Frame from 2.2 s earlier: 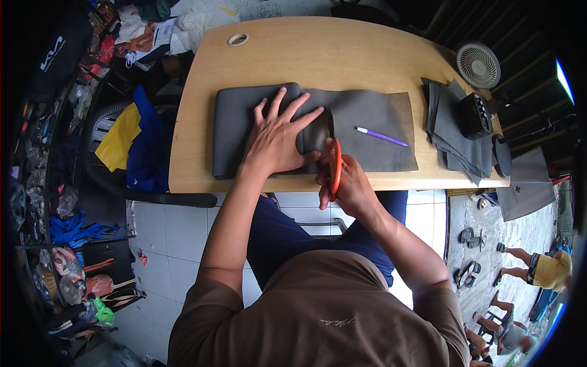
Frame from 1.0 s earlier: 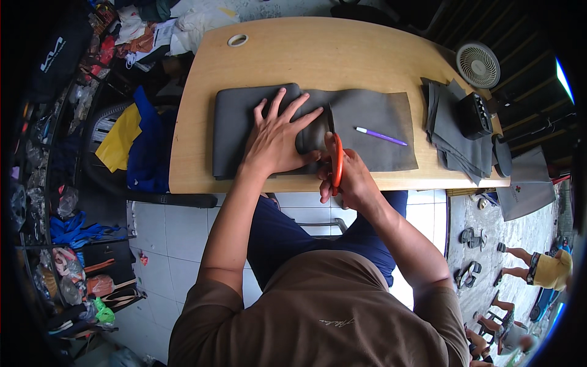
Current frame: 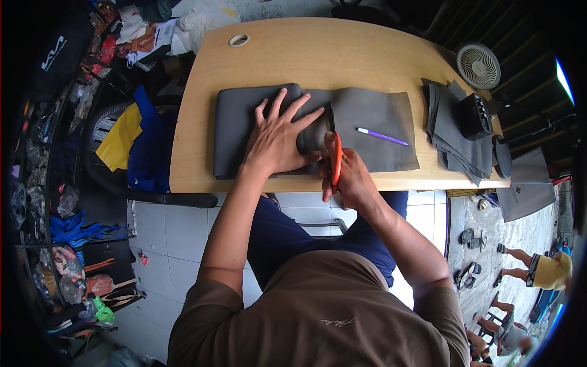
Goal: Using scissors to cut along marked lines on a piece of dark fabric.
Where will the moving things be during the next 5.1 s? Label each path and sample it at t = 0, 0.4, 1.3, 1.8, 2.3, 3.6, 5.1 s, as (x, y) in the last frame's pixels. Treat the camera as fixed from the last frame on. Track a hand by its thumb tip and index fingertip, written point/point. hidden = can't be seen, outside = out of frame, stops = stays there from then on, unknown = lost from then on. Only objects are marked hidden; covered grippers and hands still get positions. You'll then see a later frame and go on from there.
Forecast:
orange-handled scissors: (336, 150) (336, 148) (335, 141) (335, 142) (335, 138) (334, 135) (334, 130)
right hand: (321, 149)/(322, 160) (333, 133)/(320, 160) (333, 119)/(319, 157) (329, 122)/(320, 157) (331, 119)/(324, 156) (320, 125)/(323, 155) (328, 110)/(322, 148)

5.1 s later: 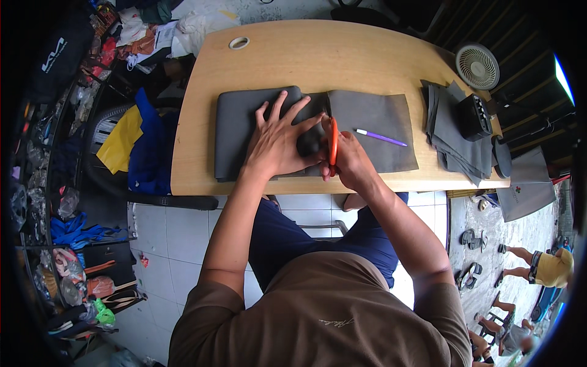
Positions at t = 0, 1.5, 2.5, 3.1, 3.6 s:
orange-handled scissors: (333, 132) (332, 126) (389, 88) (392, 92) (398, 91)
long folded strip of dark fabric: (269, 134) (269, 134) (269, 134) (293, 135) (287, 134)
left hand: (319, 155)/(322, 115) (317, 156)/(320, 115) (342, 147)/(343, 111) (327, 139)/(322, 106) (315, 139)/(318, 110)
right hand: (327, 113)/(322, 150) (326, 118)/(321, 135) (391, 93)/(404, 93) (391, 97)/(403, 93) (354, 100)/(363, 113)

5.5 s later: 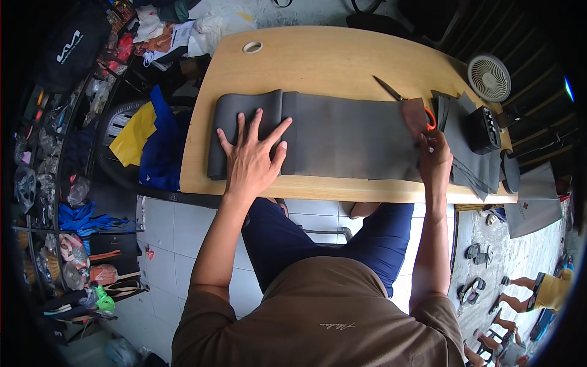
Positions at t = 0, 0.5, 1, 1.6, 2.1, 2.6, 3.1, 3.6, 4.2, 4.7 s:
long folded strip of dark fabric: (307, 136) (298, 134) (296, 135) (295, 141) (294, 143) (310, 145) stops
dark fabric rectangle: (390, 104) (390, 104) (390, 104) (390, 104) (390, 104) (390, 104) (430, 164) (434, 154) (447, 162) (449, 122)
left hand: (281, 141)/(287, 117) (253, 143)/(256, 118) (251, 141)/(253, 117) (203, 149)/(185, 145) (196, 153)/(174, 145) (301, 142)/(306, 120) (332, 158)/(337, 132) unknown
right hand: (420, 132)/(424, 131) (411, 134)/(416, 132) (417, 136)/(421, 132) (416, 136)/(421, 133) (414, 139)/(420, 137) (431, 126)/(430, 123) (428, 175)/(424, 156) (439, 148)/(444, 142) (480, 129)/(482, 121) (484, 114)/(475, 98)

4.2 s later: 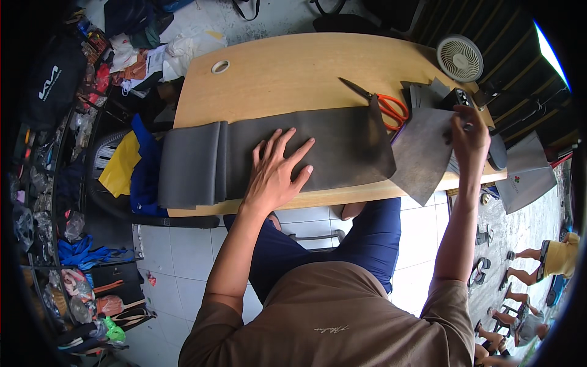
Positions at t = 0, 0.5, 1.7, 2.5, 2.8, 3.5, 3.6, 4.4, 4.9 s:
dark fabric rectangle: (422, 151) (406, 113) (343, 147) (351, 147) stops
purple pen: (396, 135) (396, 135) (396, 135) hidden hidden hidden hidden hidden (429, 90)
left hand: (307, 165)/(310, 138) (308, 163)/(314, 137) (311, 156)/(319, 143) (322, 161)/(326, 143) (321, 158)/(320, 135) stops
right hand: (455, 112)/(456, 103) (453, 97)/(441, 82) (396, 122)/(401, 121) (385, 124)/(392, 127) (386, 123)/(392, 128) (388, 128)/(394, 128) (387, 127)/(394, 128) (405, 138)/(400, 129) (434, 89)/(427, 83)

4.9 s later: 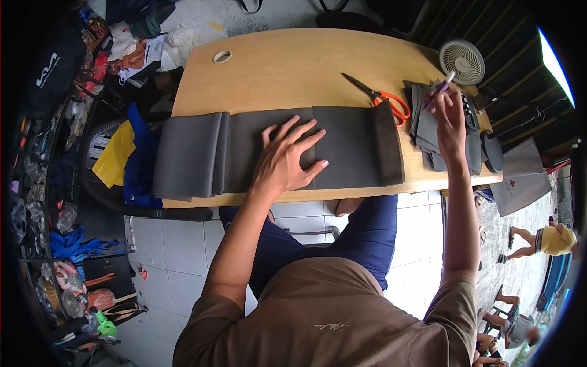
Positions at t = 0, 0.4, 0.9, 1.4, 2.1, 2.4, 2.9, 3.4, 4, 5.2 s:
purple pen: (438, 91) (387, 69) (345, 90) (344, 91) (366, 120) (349, 168) (347, 170) (347, 170) (404, 107) (316, 124)
left hand: (324, 160)/(322, 129) (323, 160)/(322, 129) (325, 161)/(324, 130) (326, 160)/(325, 131) (323, 162)/(324, 131) (324, 162)/(324, 131) (323, 162)/(324, 132) (320, 161)/(325, 131) (323, 161)/(323, 131) (310, 143)/(311, 137)
right hand: (439, 91)/(432, 85) (389, 49)/(377, 67) (319, 96)/(321, 98) (319, 99)/(322, 101) (336, 129)/(333, 129) (325, 181)/(327, 177) (325, 185)/(327, 181) (322, 184)/(325, 178) (387, 108)/(378, 120) (321, 138)/(330, 130)

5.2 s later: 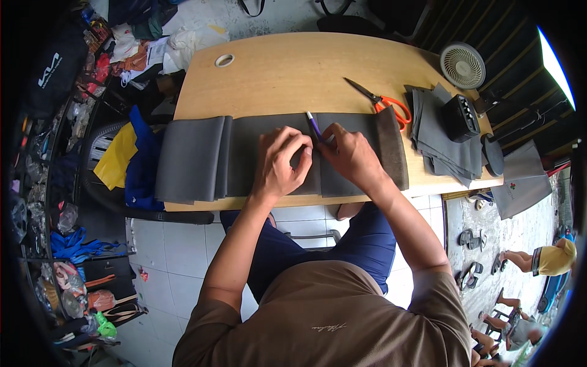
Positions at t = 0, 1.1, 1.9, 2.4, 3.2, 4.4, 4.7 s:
dark fabric rectangle: (360, 154) (406, 125) (439, 122) (440, 129) stops
purple pen: (316, 128) (317, 128) (317, 128) (317, 128) (317, 128) (345, 131) (372, 144)
black box-shaped speaker: (460, 118) (460, 118) (463, 115) (476, 113) (459, 122) stops
left hand: (310, 148)/(311, 142) (383, 118)/(372, 79) (431, 128)/(434, 99) (435, 142)/(428, 106) (436, 145)/(427, 101) (334, 127)/(335, 122) (363, 143)/(362, 137)
right hand: (321, 143)/(329, 135) (443, 114)/(442, 114) (462, 113)/(475, 102) (481, 117)/(495, 109) (456, 121)/(472, 110) (389, 114)/(385, 102) (388, 102)/(389, 97)

